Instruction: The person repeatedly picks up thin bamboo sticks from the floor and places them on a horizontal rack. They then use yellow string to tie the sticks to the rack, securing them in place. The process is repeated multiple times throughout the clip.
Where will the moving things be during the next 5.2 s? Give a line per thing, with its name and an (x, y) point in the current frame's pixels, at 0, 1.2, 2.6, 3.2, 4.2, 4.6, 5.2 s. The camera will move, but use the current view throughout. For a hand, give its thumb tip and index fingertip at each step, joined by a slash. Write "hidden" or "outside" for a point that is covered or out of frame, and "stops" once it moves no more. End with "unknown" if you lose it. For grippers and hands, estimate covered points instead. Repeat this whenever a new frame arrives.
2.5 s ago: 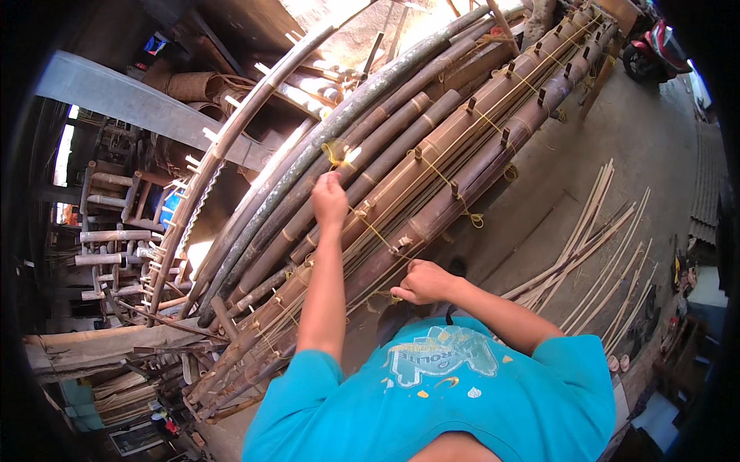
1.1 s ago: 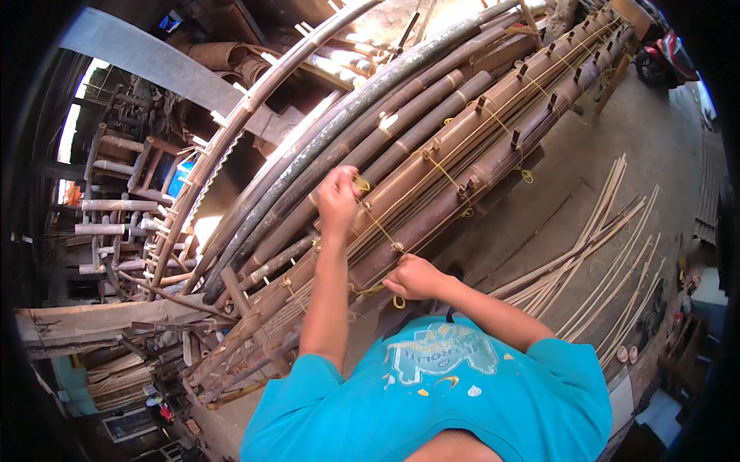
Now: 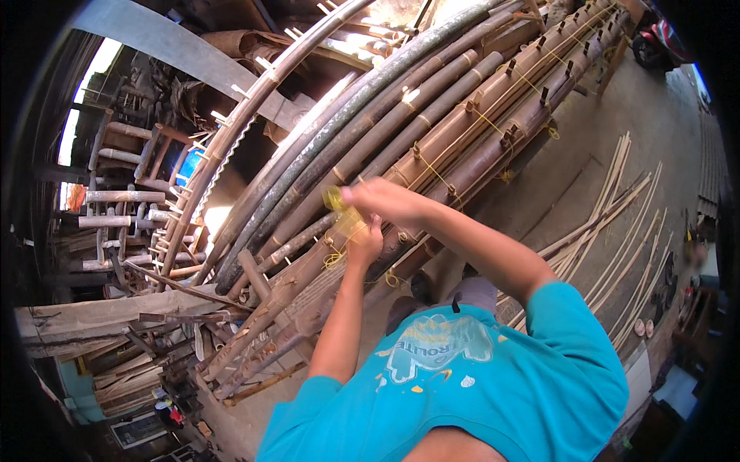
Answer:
long dark bamboo strip: (582, 231) (582, 231) (582, 231) (575, 239) (680, 131) (645, 123) (617, 174)
yellow string: (347, 222) (394, 209) hidden hidden hidden hidden hidden
yellow string: (291, 318) (276, 294) (558, 242) hidden hidden hidden hidden
left hand: (379, 215)/(378, 217) (350, 250)/(347, 243) (546, 169)/(543, 164) (568, 257)/(567, 252) (540, 197)/(529, 205) (481, 270)/(479, 280) (408, 319)/(376, 319)
right hand: (348, 198)/(358, 222) (279, 276)/(290, 284) (562, 229)/(557, 233) (562, 245)/(563, 251) (689, 119)/(687, 112) (676, 78)/(670, 69) unknown

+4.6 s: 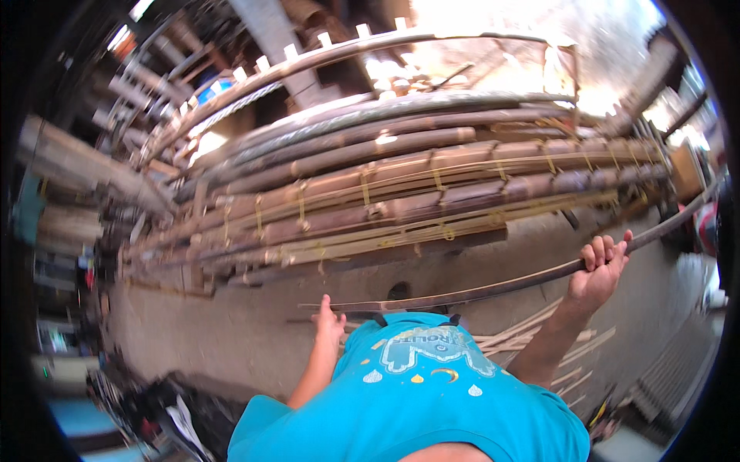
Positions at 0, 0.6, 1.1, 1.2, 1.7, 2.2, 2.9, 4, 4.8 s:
long dark bamboo strip: (555, 273) (429, 284) (398, 211) (394, 211) (419, 176) (460, 152) (522, 148) (590, 163) (606, 154)
left hand: (324, 300)/(323, 308) (197, 269)/(188, 260) (199, 237)/(203, 230) (209, 234)/(218, 231) (211, 220)/(221, 221) (387, 168)/(378, 170) (410, 159)/(403, 154) (568, 151)/(559, 148) (630, 153)/(623, 159)
right hand: (626, 244)/(627, 230) (642, 155)/(630, 170) (640, 179)/(628, 194) (618, 168)/(599, 175) (533, 125)/(510, 134) (548, 133)/(530, 121) (599, 142)/(600, 139) (656, 156)/(654, 154) (673, 146)/(667, 152)

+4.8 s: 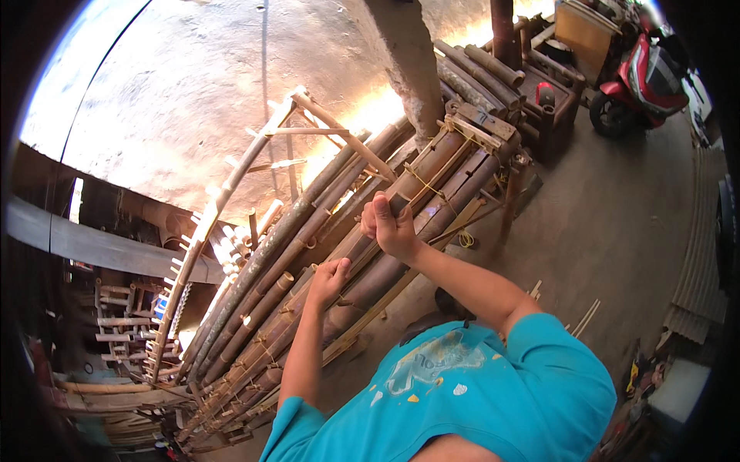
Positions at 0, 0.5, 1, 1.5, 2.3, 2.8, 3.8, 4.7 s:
long dark bamboo strip: (353, 256) (358, 252) (372, 246) (336, 306) stops
yellow string: (425, 185) (425, 185) (425, 185) (393, 184) (426, 185) (421, 182) stops
yellow string: (371, 231) (371, 231) (371, 231) (371, 231) (371, 231) (371, 231) (371, 231) (382, 243)
left hand: (348, 262)/(342, 280) (366, 251)/(367, 259) (410, 208)/(408, 205) (417, 210)/(412, 205) (404, 157)/(411, 162) (459, 152)/(453, 152) (428, 109)/(435, 114) (383, 250)/(373, 239)
right hand: (376, 206)/(376, 227) (437, 173)/(427, 194) (450, 232)/(446, 244) (408, 179)/(406, 196) (436, 245)/(446, 251) (498, 177)/(493, 178) (488, 180)/(493, 185) (421, 233)/(413, 235)

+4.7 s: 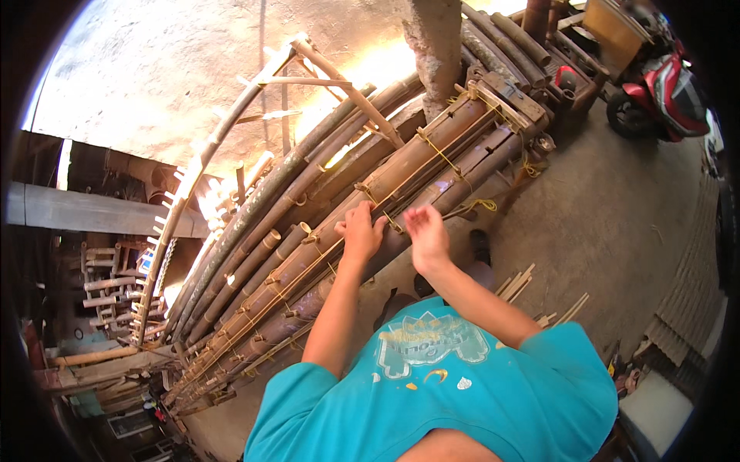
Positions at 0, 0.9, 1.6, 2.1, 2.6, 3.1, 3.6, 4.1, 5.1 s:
yellow string: (384, 214) (364, 195) (377, 215) (372, 211) stops
yellow string: (326, 260) (326, 260) (326, 259) (326, 258) (286, 293) (323, 267) (316, 265) stops
yellow string: (281, 297) (281, 297) (281, 297) (281, 297) (281, 297) (281, 297) (268, 284) (285, 330) (300, 282)
yellow string: hidden hidden hidden (249, 327) (249, 327) (249, 327) (249, 327) (249, 327) (221, 342)
left hand: (383, 220)/(372, 206) (367, 209)/(371, 209) (345, 161)/(345, 166) (335, 260)/(327, 253) (319, 259)/(322, 256) (306, 204)/(306, 203) (296, 290)/(289, 279) (283, 291)/(287, 288) (265, 313)/(263, 312)
right hand: (429, 207)/(420, 209) (349, 170)/(356, 188) (402, 270)/(413, 267) (335, 257)/(324, 259) (290, 306)/(307, 302) (368, 287)/(360, 293) (272, 307)/(269, 303) (284, 343)/(300, 345) (220, 338)/(221, 339)

